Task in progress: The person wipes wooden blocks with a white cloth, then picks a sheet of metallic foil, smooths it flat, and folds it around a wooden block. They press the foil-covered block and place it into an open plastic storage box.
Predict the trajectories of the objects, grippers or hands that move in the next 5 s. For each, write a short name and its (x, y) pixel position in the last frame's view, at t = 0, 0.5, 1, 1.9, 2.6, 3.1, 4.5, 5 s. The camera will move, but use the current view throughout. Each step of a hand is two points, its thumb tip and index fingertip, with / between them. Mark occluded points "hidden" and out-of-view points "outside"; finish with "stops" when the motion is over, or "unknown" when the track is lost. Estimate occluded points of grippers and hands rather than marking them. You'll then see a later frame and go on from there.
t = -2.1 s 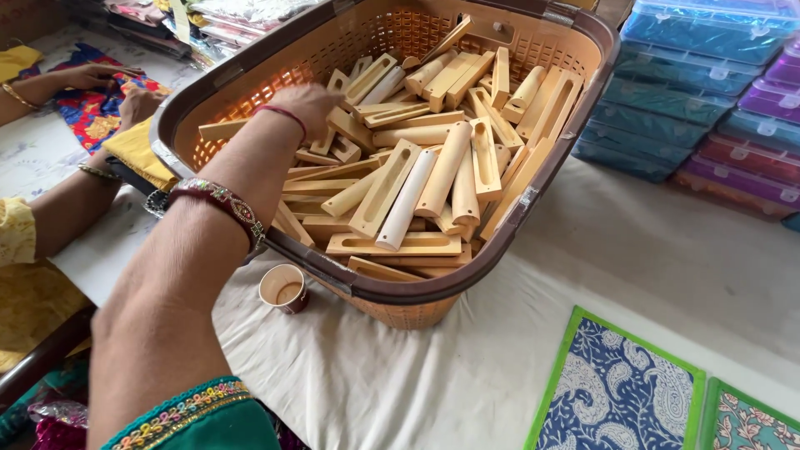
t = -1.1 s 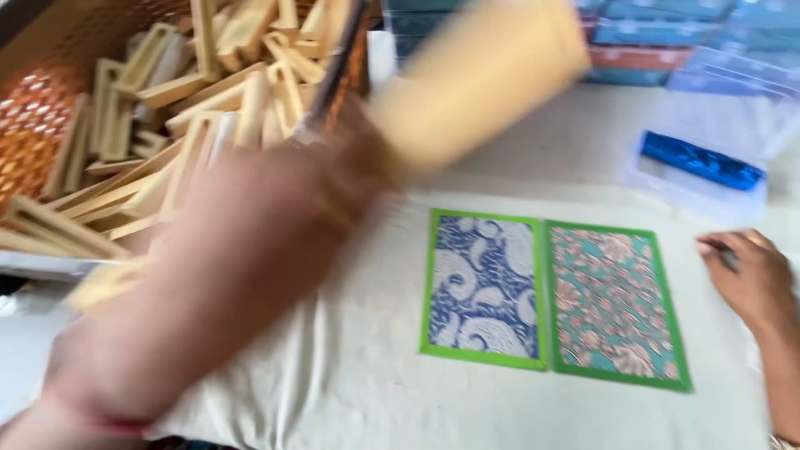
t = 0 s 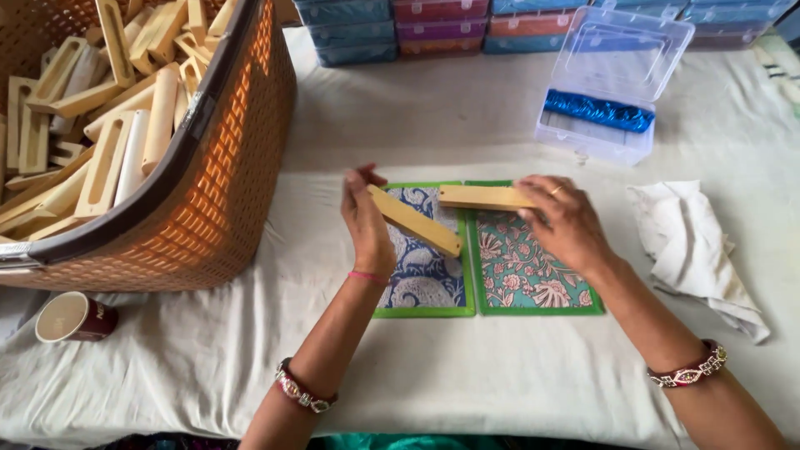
slotted wooden block: (415, 221) (420, 256) (474, 265) (464, 262) (488, 258) (474, 251) (481, 246) (464, 253)
white wiping cloth: (690, 250) (680, 238) (511, 233) (489, 229) (463, 238) (508, 218) (452, 253) (494, 230)
left hand: (357, 179)/(381, 178) (390, 272)/(393, 225) (441, 292)/(429, 226) (437, 288)/(421, 220) (441, 288)/(434, 224) (437, 271)/(430, 232) (429, 286)/(432, 252) (438, 281)/(431, 245)
right hand: (521, 220)/(518, 195) (664, 268)/(686, 236) (559, 262)/(525, 230) (512, 263)/(485, 240) (485, 278)/(465, 253) (534, 243)/(521, 226) (465, 288)/(453, 266) (516, 260)/(500, 229)

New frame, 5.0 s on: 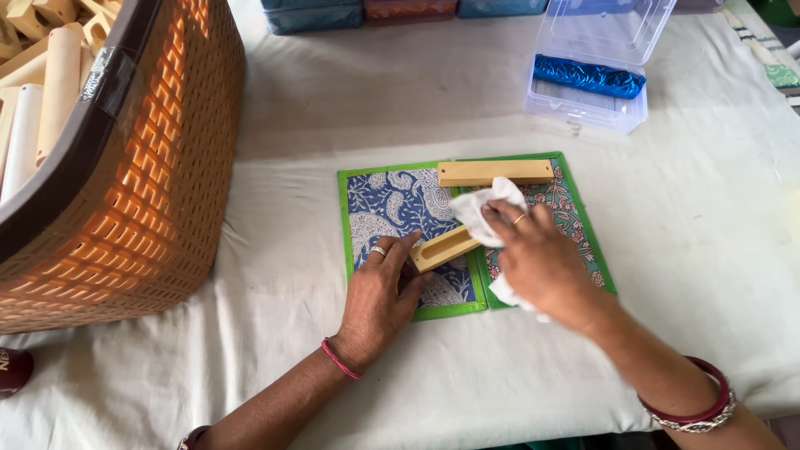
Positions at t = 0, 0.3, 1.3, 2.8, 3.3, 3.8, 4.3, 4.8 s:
slotted wooden block: (455, 243) (481, 225) (455, 226) (449, 223) (436, 228) (439, 221) (455, 216) (443, 234)
white wiping cloth: (491, 215) (438, 239) (512, 191) (501, 189) (464, 196) (497, 195) (446, 248) (473, 202)
left hand: (427, 276)/(416, 235) (420, 277)/(405, 218) (418, 246)/(405, 256) (423, 254)/(419, 234) (423, 252)/(414, 255) (421, 258)/(412, 227) (416, 275)/(418, 226) (426, 274)/(423, 233)
right hand: (510, 246)/(492, 213) (460, 275)/(440, 242) (518, 227)/(505, 192) (507, 237)/(494, 191) (484, 246)/(464, 205) (506, 228)/(485, 201) (457, 281)/(437, 249) (493, 241)/(463, 205)

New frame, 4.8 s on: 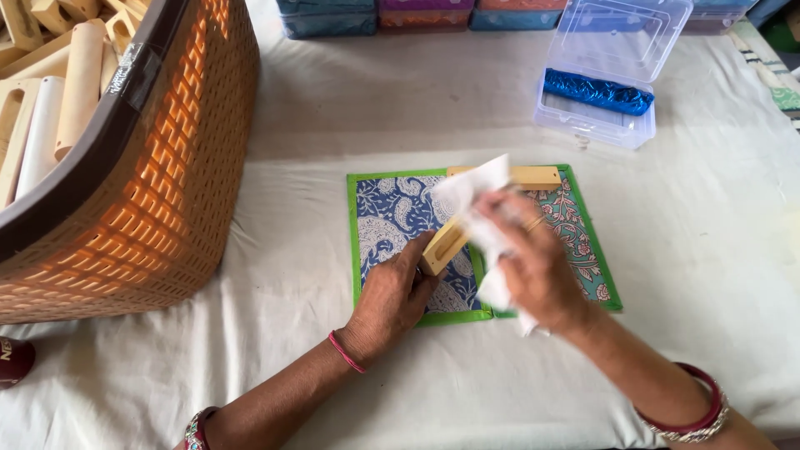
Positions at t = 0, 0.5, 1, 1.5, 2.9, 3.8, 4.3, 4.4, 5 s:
slotted wooden block: (450, 241) (459, 242) (452, 231) (459, 231) (470, 201) (423, 211) (394, 217) (394, 219) (413, 229)
white wiping cloth: (481, 210) (494, 202) (505, 202) (450, 234) (427, 227) (410, 216) (432, 196) (417, 205) (447, 203)
left hand: (432, 280)/(429, 239) (437, 285)/(437, 231) (436, 261)/(421, 233) (438, 274)/(425, 251) (423, 259)/(417, 256) (413, 259)/(391, 211) (404, 240)/(388, 192) (395, 241)/(386, 202) (413, 251)/(403, 222)
right hand: (500, 249)/(472, 212) (499, 240)/(484, 203) (513, 235)/(500, 199) (471, 273)/(446, 244) (458, 269)/(428, 226) (446, 266)/(415, 228) (444, 241)/(416, 208) (433, 248)/(402, 210) (448, 248)/(435, 203)

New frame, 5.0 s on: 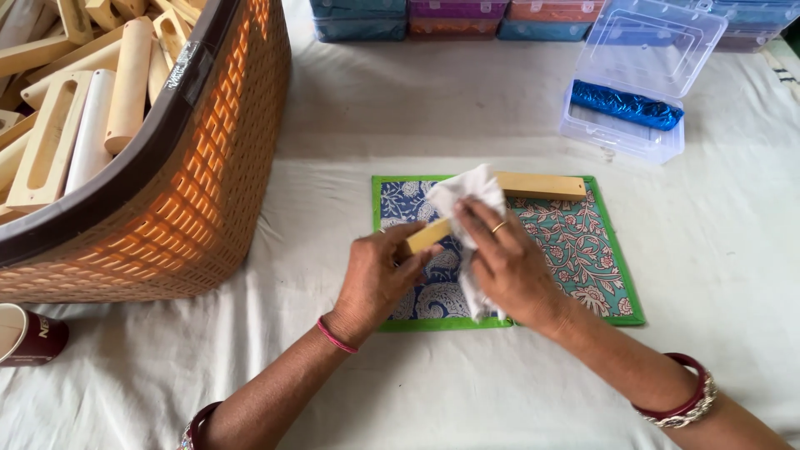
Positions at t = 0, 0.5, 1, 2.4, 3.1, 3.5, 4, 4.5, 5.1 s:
slotted wooden block: (435, 233) (448, 230) (402, 189) (357, 179) stops
slotted wooden block: (535, 186) (535, 186) (535, 186) (481, 220) (502, 202) (510, 194) (501, 211) (484, 227) (544, 226)
white wiping cloth: (470, 209) (491, 195) (532, 187) (503, 187) (537, 174) (463, 208) (547, 173) (503, 202) (521, 186)
left hand: (435, 254)/(426, 225) (439, 266)/(433, 234) (374, 208)/(375, 209) (455, 253)/(436, 230) (455, 219)/(448, 232) (456, 244)/(446, 228) (455, 227)/(446, 204) (460, 255)/(462, 216) (467, 260)/(466, 220)
right hand: (469, 254)/(458, 208) (485, 237)/(482, 190) (543, 206)/(525, 179) (516, 231)/(496, 197) (541, 204)/(531, 171) (484, 250)/(460, 216) (552, 195)/(539, 171) (505, 232)/(489, 217) (510, 229)/(507, 208)

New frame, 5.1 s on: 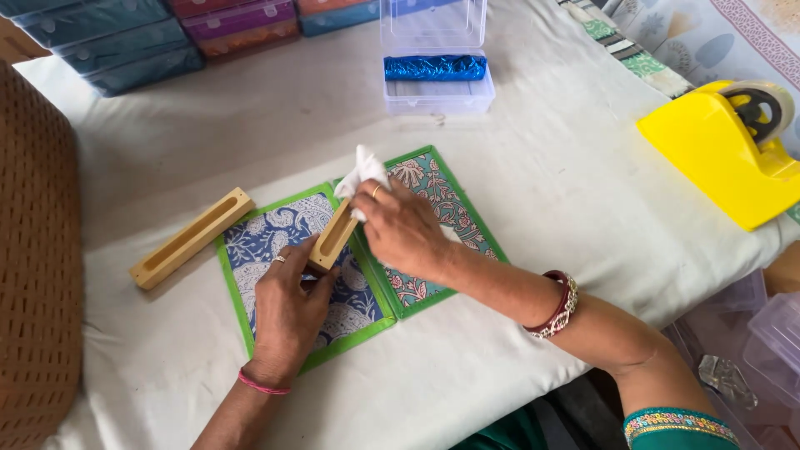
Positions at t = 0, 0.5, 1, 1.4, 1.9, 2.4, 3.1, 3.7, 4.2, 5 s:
slotted wooden block: (335, 234) (350, 197) (329, 218) (324, 214) (342, 201) (329, 218) (326, 215) (311, 219) (306, 216) (310, 233)
white wiping cloth: (364, 177) (313, 226) (336, 193) (376, 162) (307, 227) (382, 172) (388, 174) (337, 183) (391, 213) (336, 199)
left hand: (334, 272)/(317, 234) (316, 261)/(311, 249) (315, 252)/(316, 259) (297, 243)/(306, 254) (311, 263)/(303, 245) (316, 257)/(306, 242) (314, 251)/(305, 254) (304, 239)/(313, 263) (297, 237)/(278, 219) (322, 251)/(294, 215)
right hand: (371, 222)/(360, 203) (344, 267)/(308, 246) (360, 246)/(326, 202) (383, 197)/(363, 164) (346, 272)/(301, 238) (386, 206)/(374, 170) (388, 200)/(375, 162) (361, 235)/(333, 189) (381, 194)/(370, 182) (354, 222)/(323, 196)

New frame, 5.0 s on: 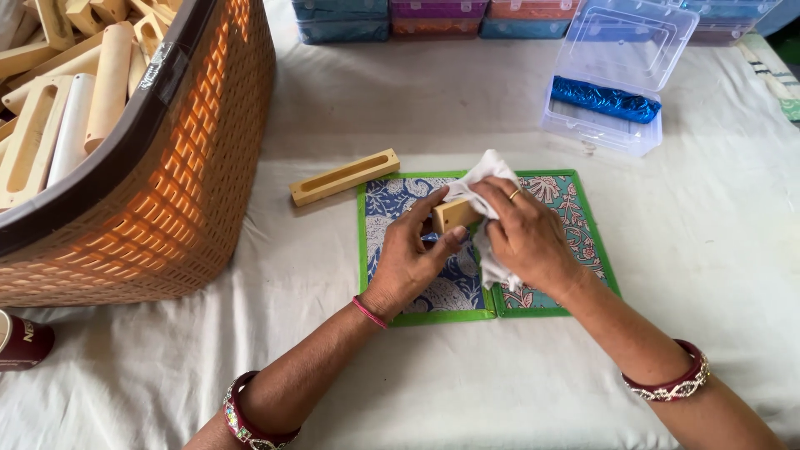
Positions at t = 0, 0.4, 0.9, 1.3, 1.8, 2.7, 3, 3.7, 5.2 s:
slotted wooden block: (459, 214) (462, 209) (472, 211) (468, 204) (463, 206) (474, 210) (488, 208) (454, 213) (466, 215)
white wiping cloth: (488, 194) (503, 184) (519, 203) (526, 229) (518, 202) (523, 201) (482, 214) (501, 207) (514, 197)
left hand: (465, 234)/(449, 194) (444, 228)/(443, 181) (443, 219)/(435, 202) (442, 225)/(427, 190) (445, 231)/(439, 183) (438, 236)/(458, 192) (438, 243)/(460, 194) (433, 230)/(426, 191) (442, 220)/(453, 216)
right hand: (495, 219)/(478, 187) (501, 222)/(494, 191) (509, 217)/(509, 186) (515, 212)/(526, 185) (513, 216)/(506, 193) (518, 216)/(504, 196) (473, 252)/(465, 231) (499, 231)/(487, 203) (518, 214)/(501, 184)

